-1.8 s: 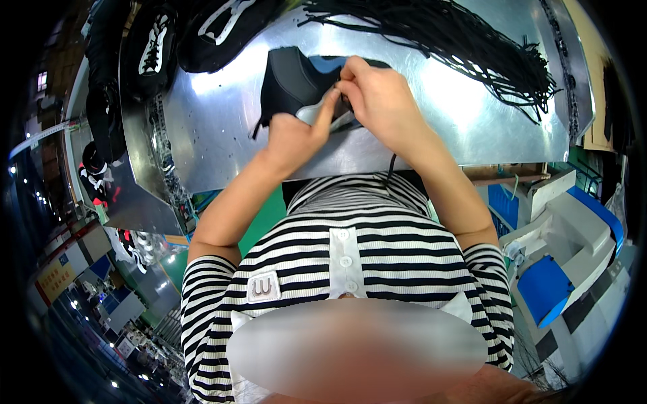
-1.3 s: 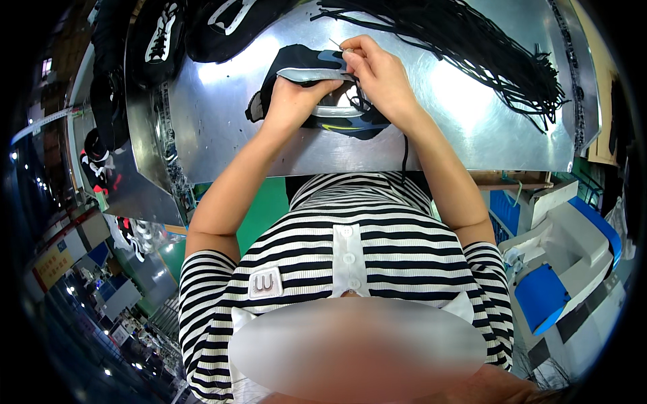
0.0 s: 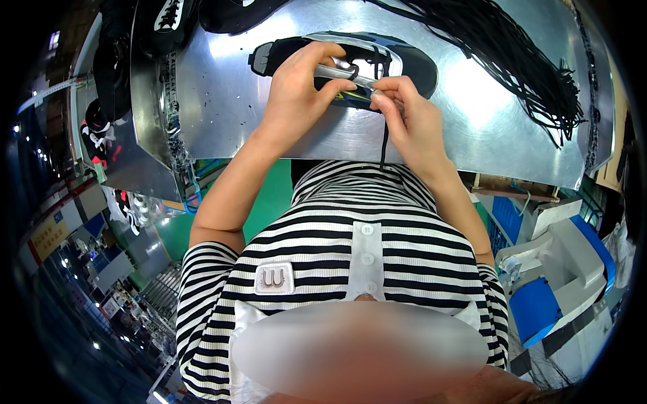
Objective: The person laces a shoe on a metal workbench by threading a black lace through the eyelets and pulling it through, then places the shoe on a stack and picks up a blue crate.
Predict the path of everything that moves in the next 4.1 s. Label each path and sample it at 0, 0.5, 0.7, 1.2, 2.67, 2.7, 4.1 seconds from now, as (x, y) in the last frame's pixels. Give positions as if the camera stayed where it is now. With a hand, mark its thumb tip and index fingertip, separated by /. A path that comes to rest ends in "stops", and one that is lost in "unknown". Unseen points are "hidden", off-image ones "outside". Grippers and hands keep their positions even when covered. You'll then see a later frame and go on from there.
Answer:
black and blue shoe upper with yellow mark: (344, 71) (352, 70) (349, 75) (348, 83) (330, 75) (331, 76) (359, 83)
single black shoelace: (372, 73) (370, 72) (374, 79) (365, 103) (355, 97) (358, 101) (385, 87)
small lacing awl: (378, 92) (382, 89) (401, 103) (374, 84) (362, 77) (362, 79) (420, 103)
left hand: (350, 83)/(339, 65) (364, 99)/(358, 87) (349, 97)/(347, 86) (343, 112)/(348, 106) (345, 97)/(348, 71) (346, 100)/(351, 73) (343, 98)/(336, 60)
right hand: (377, 97)/(378, 88) (370, 91)/(379, 86) (385, 112)/(396, 95) (360, 88)/(357, 69) (360, 87)/(371, 71) (357, 87)/(369, 72) (406, 113)/(419, 100)

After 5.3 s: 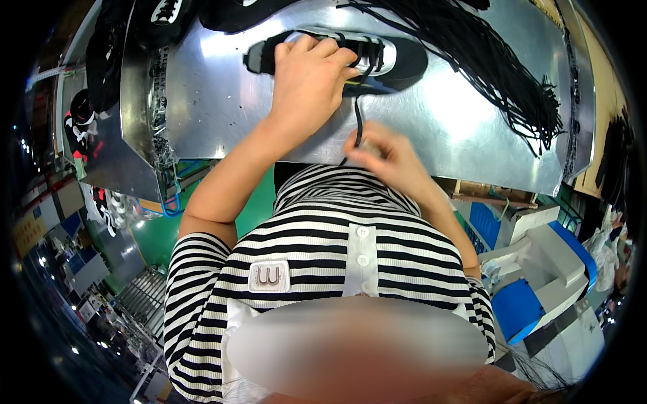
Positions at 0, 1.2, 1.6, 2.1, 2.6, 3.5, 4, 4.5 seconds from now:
black and blue shoe upper with yellow mark: (344, 61) (348, 71) (346, 69) (349, 70) (346, 63) (352, 87) (339, 84) (335, 80)
single black shoelace: (358, 96) (381, 59) (377, 61) (379, 68) (364, 101) (374, 82) (366, 86) (360, 85)
small lacing awl: (370, 149) (408, 67) (391, 98) (382, 91) (365, 77) (415, 67) (391, 62) (387, 78)
left hand: (353, 70)/(350, 61) (360, 86)/(349, 70) (364, 85)/(349, 73) (366, 97)/(357, 86) (354, 97)/(351, 91) (359, 88)/(351, 51) (360, 79)/(341, 61) (352, 78)/(341, 58)
right hand: (351, 152)/(350, 147) (388, 56)/(397, 46) (383, 98)/(390, 94) (371, 86)/(383, 81) (374, 88)/(369, 75) (386, 73)/(385, 67) (368, 68)/(369, 62) (380, 80)/(384, 72)

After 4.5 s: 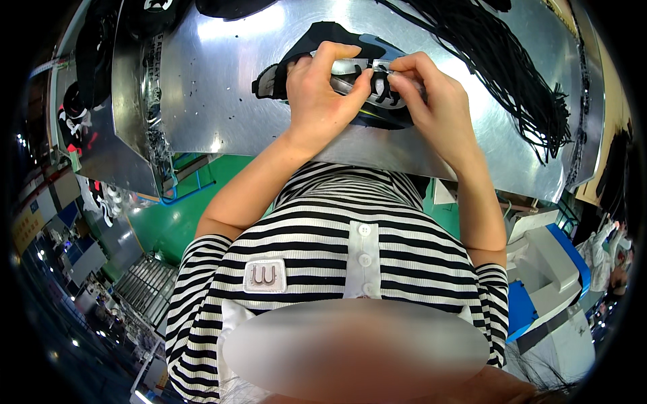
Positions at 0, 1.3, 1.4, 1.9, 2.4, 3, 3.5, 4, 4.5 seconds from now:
black and blue shoe upper with yellow mark: (346, 77) (359, 89) (360, 90) (364, 89) (379, 72) (371, 71) stops
single black shoelace: (372, 83) (382, 91) (384, 92) (380, 70) (391, 69) (383, 73) (382, 69) stops
small lacing awl: (402, 78) (417, 74) (426, 69) (406, 107) (420, 115) (393, 103) (411, 81) (407, 103) (396, 108)
left hand: (363, 75)/(353, 53) (369, 82)/(364, 43) (366, 87)/(365, 51) (367, 45)/(370, 48) (369, 41)/(373, 36) (357, 97)/(362, 76) (366, 101)/(361, 77) stops
right hand: (394, 80)/(399, 71) (401, 68)/(409, 60) (404, 63)/(410, 52) (385, 102)/(381, 92) (393, 113)/(395, 103) (371, 99)/(378, 98) (384, 68)/(385, 70) (392, 100)/(402, 91) (384, 108)/(393, 107)

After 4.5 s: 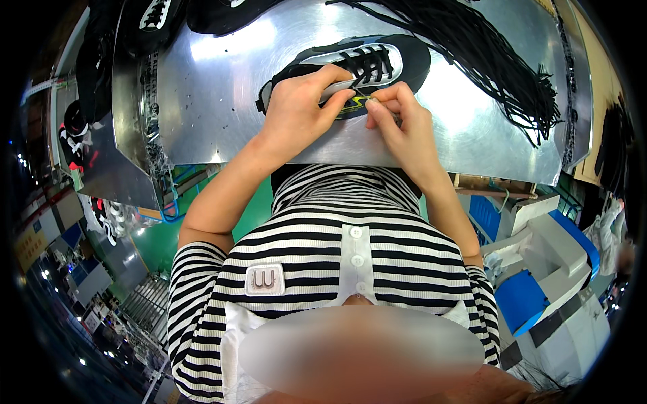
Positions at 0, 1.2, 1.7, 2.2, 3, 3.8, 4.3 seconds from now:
black and blue shoe upper with yellow mark: (349, 75) (352, 93) (352, 85) (357, 85) (363, 81) (391, 119) (393, 138)
single black shoelace: (364, 67) (366, 91) (362, 84) (368, 87) (376, 86) (389, 153) (392, 165)
small lacing awl: (379, 104) (420, 69) (396, 97) (403, 97) (411, 83) hidden hidden
left hand: (348, 95)/(345, 78) (330, 116)/(299, 111) (355, 62)/(345, 78) (359, 68)/(345, 81) (370, 65)/(350, 84) (379, 117)/(375, 108) (382, 141)/(372, 133)
right hand: (367, 104)/(376, 104) (405, 66)/(410, 63) (379, 100)/(380, 85) (386, 100)/(391, 94) (400, 81)/(407, 78) (376, 174)/(380, 147) (371, 185)/(377, 159)

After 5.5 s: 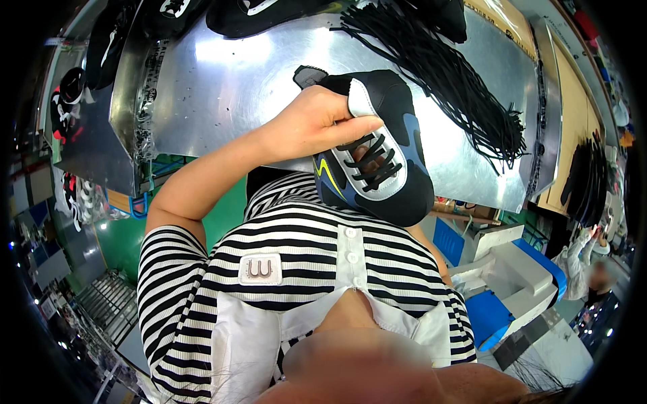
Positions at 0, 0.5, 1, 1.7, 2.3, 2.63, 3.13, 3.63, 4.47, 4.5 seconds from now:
black and blue shoe upper with yellow mark: (369, 148) (369, 147) (370, 144) (362, 143) (359, 144) (349, 130) (267, 42) (196, 47) outside outside
single black shoelace: (370, 162) (371, 159) (375, 149) (367, 154) (366, 150) (347, 134) (285, 60) (215, 56) hidden hidden
small lacing awl: hidden hidden (427, 122) (429, 126) (427, 128) (384, 98) (310, 58) (244, 35) outside outside
stack of laced black shoe uppers: (265, 14) (265, 14) (265, 14) (265, 14) (265, 14) (265, 14) (265, 14) (265, 14) outside outside
left hand: (371, 128)/(365, 132) (373, 126)/(352, 137) (355, 115)/(351, 132) (351, 124)/(366, 117) (353, 110)/(365, 100) (334, 87)/(337, 79) (208, 54)/(237, 34) (123, 56)/(169, 15) outside outside
right hand: (348, 188)/(349, 161) (350, 187)/(351, 162) (419, 127)/(398, 112) (412, 136)/(407, 121) (409, 132)/(405, 116) (401, 128)/(400, 105) (305, 47)/(281, 42) (239, 41)/(228, 44) outside outside

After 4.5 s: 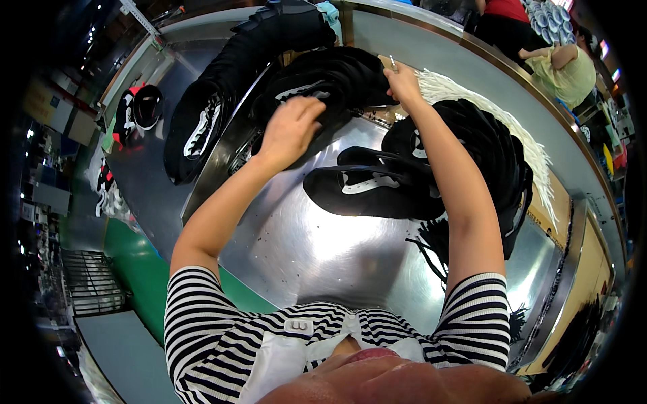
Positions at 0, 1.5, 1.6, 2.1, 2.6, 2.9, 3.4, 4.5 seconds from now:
black and blue shoe upper with yellow mark: (293, 101) (186, 145) (198, 156) (177, 161) stops
small lacing awl: (394, 67) (473, 235) (492, 241) (542, 207) (532, 217) (522, 187) (493, 82) hidden
bundle of black shoelaces: (440, 250) (440, 250) (440, 250) (440, 250) (440, 250) (440, 250) (440, 250) (452, 211)
stack of laced black shoe uppers: (321, 86) (202, 113) (212, 120) (192, 130) stops
small stack of unlaced shoe uppers: (372, 186) (372, 186) (372, 186) (379, 184) (357, 152) (433, 161) (388, 91) (392, 111)
large stack of unlaced shoe uppers: (475, 157) (475, 157) (475, 157) (475, 157) (475, 157) (487, 160) (444, 71) (454, 103)
left hand: (318, 130)/(322, 101) (190, 110)/(182, 94) (202, 113)/(197, 96) (404, 193)/(396, 193) (417, 138)/(397, 121) (508, 175)/(491, 146) (449, 96)/(438, 74) (392, 195)/(408, 171)
right hand: (385, 72)/(388, 72) (460, 228)/(456, 227) (482, 234)/(476, 233) (534, 197)/(531, 197) (524, 208)/(523, 206) (512, 176)/(514, 173) (486, 84)/(488, 77) (478, 228)/(481, 210)

